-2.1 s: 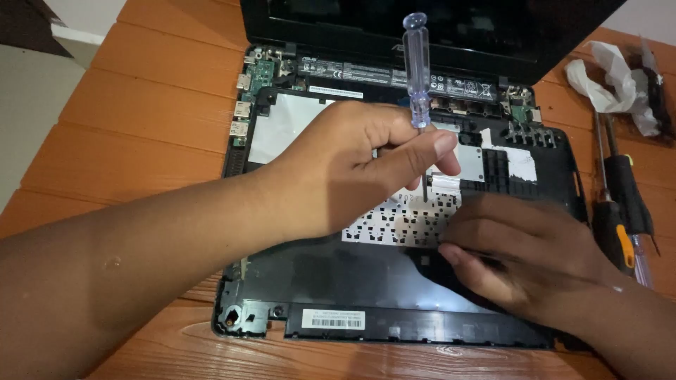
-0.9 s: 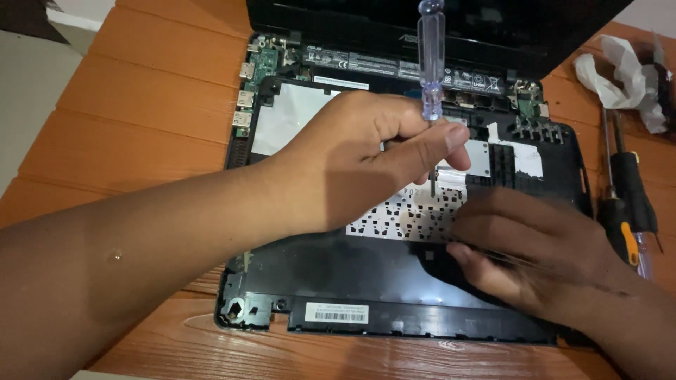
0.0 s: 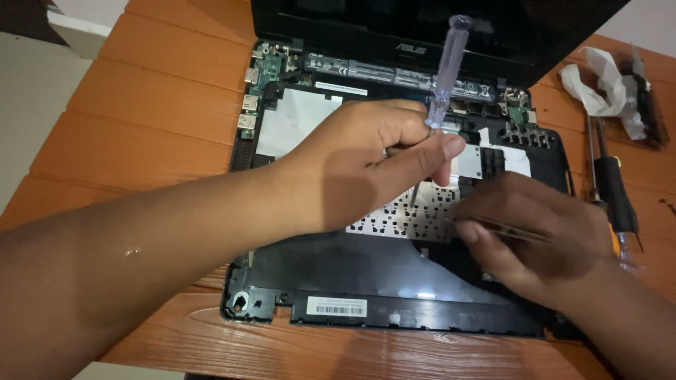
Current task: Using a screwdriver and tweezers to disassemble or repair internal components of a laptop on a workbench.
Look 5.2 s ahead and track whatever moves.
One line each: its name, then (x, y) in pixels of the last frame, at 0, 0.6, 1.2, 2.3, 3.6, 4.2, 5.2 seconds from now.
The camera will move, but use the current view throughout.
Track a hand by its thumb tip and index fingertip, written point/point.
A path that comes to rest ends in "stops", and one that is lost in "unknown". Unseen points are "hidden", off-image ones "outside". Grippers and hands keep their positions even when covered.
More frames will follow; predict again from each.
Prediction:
clear purple-handled screwdriver: (438, 111) (461, 171) (464, 198) (433, 109) (438, 117) (434, 112) (431, 114)
metal tweezers: (533, 237) (566, 225) (581, 223) (545, 231) (530, 248) (530, 249) (546, 219)
left hand: (459, 139)/(446, 190) (459, 192)/(434, 206) (448, 199)/(457, 207) (456, 129)/(473, 148) (459, 138)/(478, 150) (454, 133)/(472, 148) (457, 134)/(472, 149)
right hand: (464, 220)/(453, 221) (493, 206)/(513, 243) (495, 209)/(498, 181) (459, 236)/(448, 232) (451, 246)/(446, 237) (448, 250)/(444, 234) (465, 236)/(455, 225)

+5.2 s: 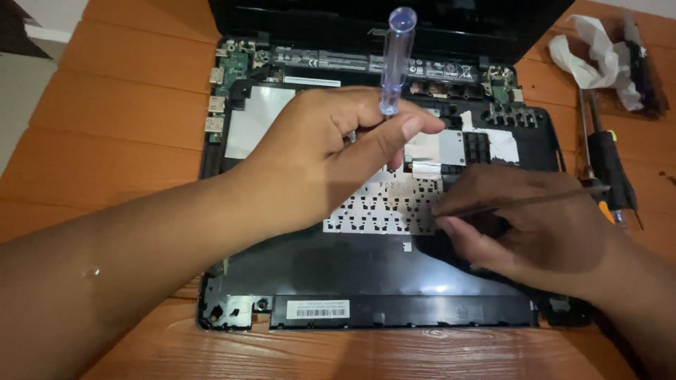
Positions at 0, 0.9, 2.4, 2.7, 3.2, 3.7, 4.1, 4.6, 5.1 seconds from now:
clear purple-handled screwdriver: (390, 100) (390, 101) (382, 97) (382, 95) (380, 98) (350, 72) (339, 64) (320, 45) (333, 58)
metal tweezers: (523, 202) (518, 205) (509, 185) (512, 192) (505, 181) (499, 233) (464, 201) (580, 125) (577, 120)
left hand: (415, 120)/(439, 134) (416, 122)/(443, 135) (414, 117)/(435, 129) (412, 112)/(437, 127) (408, 114)/(438, 126) (371, 75)/(420, 72) (357, 62)/(411, 66) (375, 46)/(424, 56) (392, 55)/(430, 90)
right hand: (441, 225)/(432, 214) (443, 229)/(435, 226) (444, 217)/(437, 226) (444, 224)/(432, 224) (440, 216)/(437, 225) (436, 230)/(428, 212) (381, 227)/(379, 219) (562, 141)/(533, 160) (489, 151)/(488, 176)

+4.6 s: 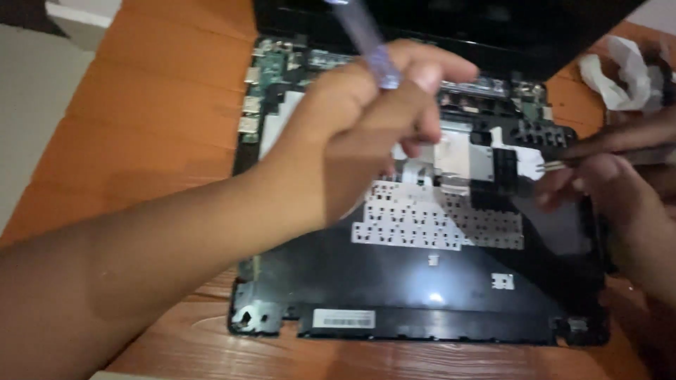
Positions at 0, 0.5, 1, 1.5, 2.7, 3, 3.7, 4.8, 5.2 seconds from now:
clear purple-handled screwdriver: (384, 74) (405, 93) (432, 137) (413, 143) (424, 174) (426, 178) (428, 177) (426, 176) (425, 173)
metal tweezers: (618, 158) (624, 159) (587, 174) (593, 177) (554, 205) (557, 207) (560, 207) (566, 202) (567, 206)
left hand: (444, 83)/(485, 91) (471, 100)/(488, 125) (492, 154)/(456, 198) (490, 154)/(493, 159) (458, 189)/(474, 203) (460, 193)/(471, 222) (466, 185)/(476, 215) (469, 184)/(480, 210) (471, 182)/(483, 203)
right hand: (598, 173)/(566, 188) (530, 181)/(525, 204) (513, 195)/(509, 213) (515, 200)/(515, 227) (506, 203)/(499, 229) (498, 204)/(499, 218) (490, 208)/(488, 220) (494, 207)/(491, 221) (497, 214)/(495, 254)

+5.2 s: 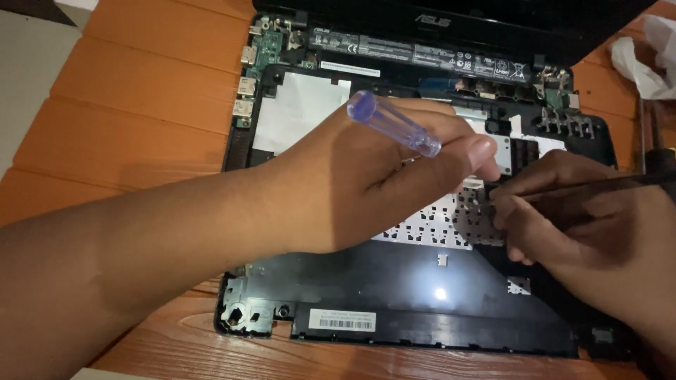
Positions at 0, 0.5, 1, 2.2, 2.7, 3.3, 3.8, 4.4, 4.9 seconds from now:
clear purple-handled screwdriver: (423, 141) (419, 140) (419, 139) (419, 140) (419, 143) (422, 144) (424, 146) (419, 140) (406, 132)
metal tweezers: (586, 188) (579, 192) (576, 203) (565, 197) (560, 202) (560, 201) (579, 190) (615, 176) (643, 156)
left hand: (478, 146)/(491, 179) (474, 144)/(487, 174) (472, 145)/(492, 172) (463, 145)/(475, 188) (453, 150)/(471, 189) (457, 150)/(473, 191) (469, 149)/(484, 188) (474, 144)/(490, 177) (483, 136)/(492, 173)
right hand: (505, 197)/(502, 242) (497, 199)/(492, 211) (490, 209)/(484, 213) (492, 203)/(481, 204) (483, 207)/(473, 199) (483, 208)/(476, 197) (504, 202)/(501, 212) (541, 198)/(540, 204) (551, 188)/(554, 205)

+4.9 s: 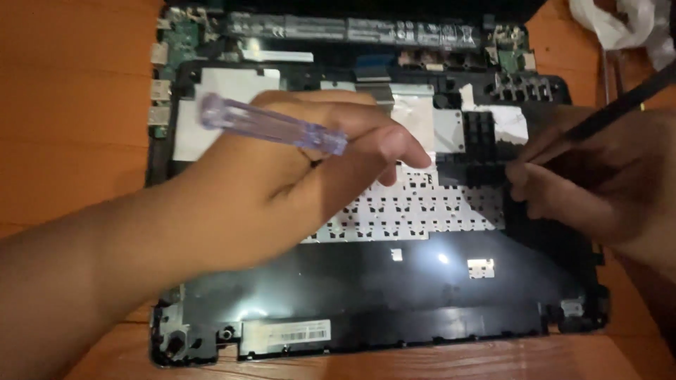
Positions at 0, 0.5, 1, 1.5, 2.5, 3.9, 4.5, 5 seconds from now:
clear purple-handled screwdriver: (320, 138) (316, 138) (313, 152) (311, 174) (315, 184) (289, 129) (274, 130) (262, 120)
metal tweezers: (597, 122) (575, 115) (568, 150) (544, 161) (544, 167) (528, 173) (515, 201) (518, 174)
left hand: (394, 139)/(427, 169) (398, 137)/(425, 170) (394, 150)/(428, 161) (402, 160)/(408, 165) (399, 177)/(411, 180) (334, 38)/(328, 126) (341, 51)/(298, 132) (195, 1)/(324, 123)
right hand: (509, 166)/(514, 183) (503, 179)/(510, 196) (481, 184)/(485, 179) (481, 165)/(481, 143) (467, 173)/(453, 167) (443, 189)/(442, 182) (432, 210)/(425, 199) (457, 178)/(454, 172)

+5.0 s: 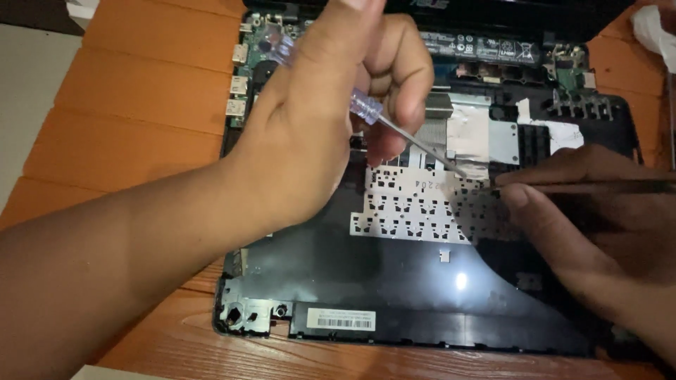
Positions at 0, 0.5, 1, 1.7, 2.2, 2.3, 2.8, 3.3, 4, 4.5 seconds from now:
clear purple-handled screwdriver: (365, 108) (362, 111) (365, 114) (370, 129) (371, 132) (374, 133) (381, 164) (387, 167) (394, 171) (390, 161)
metal tweezers: (581, 188) (604, 173) (588, 179) (582, 175) (580, 172) (579, 175) (575, 177) (580, 184) (581, 203) (589, 200)
left hand: outside/(407, 118) (387, 4)/(383, 112) (439, 51)/(394, 123) (447, 75)/(394, 138) (452, 81)/(395, 146) (455, 80)/(397, 147) (461, 135)/(384, 175) (465, 141)/(391, 181) (466, 154)/(401, 185) (467, 137)/(395, 172)
right hand: (514, 187)/(509, 182) (500, 183)/(497, 192) (492, 185)/(485, 183) (502, 181)/(497, 190) (505, 181)/(498, 185) (506, 183)/(492, 194) (506, 189)/(504, 181) (506, 191)/(503, 188) (490, 203)/(485, 187) (492, 214)/(479, 202)

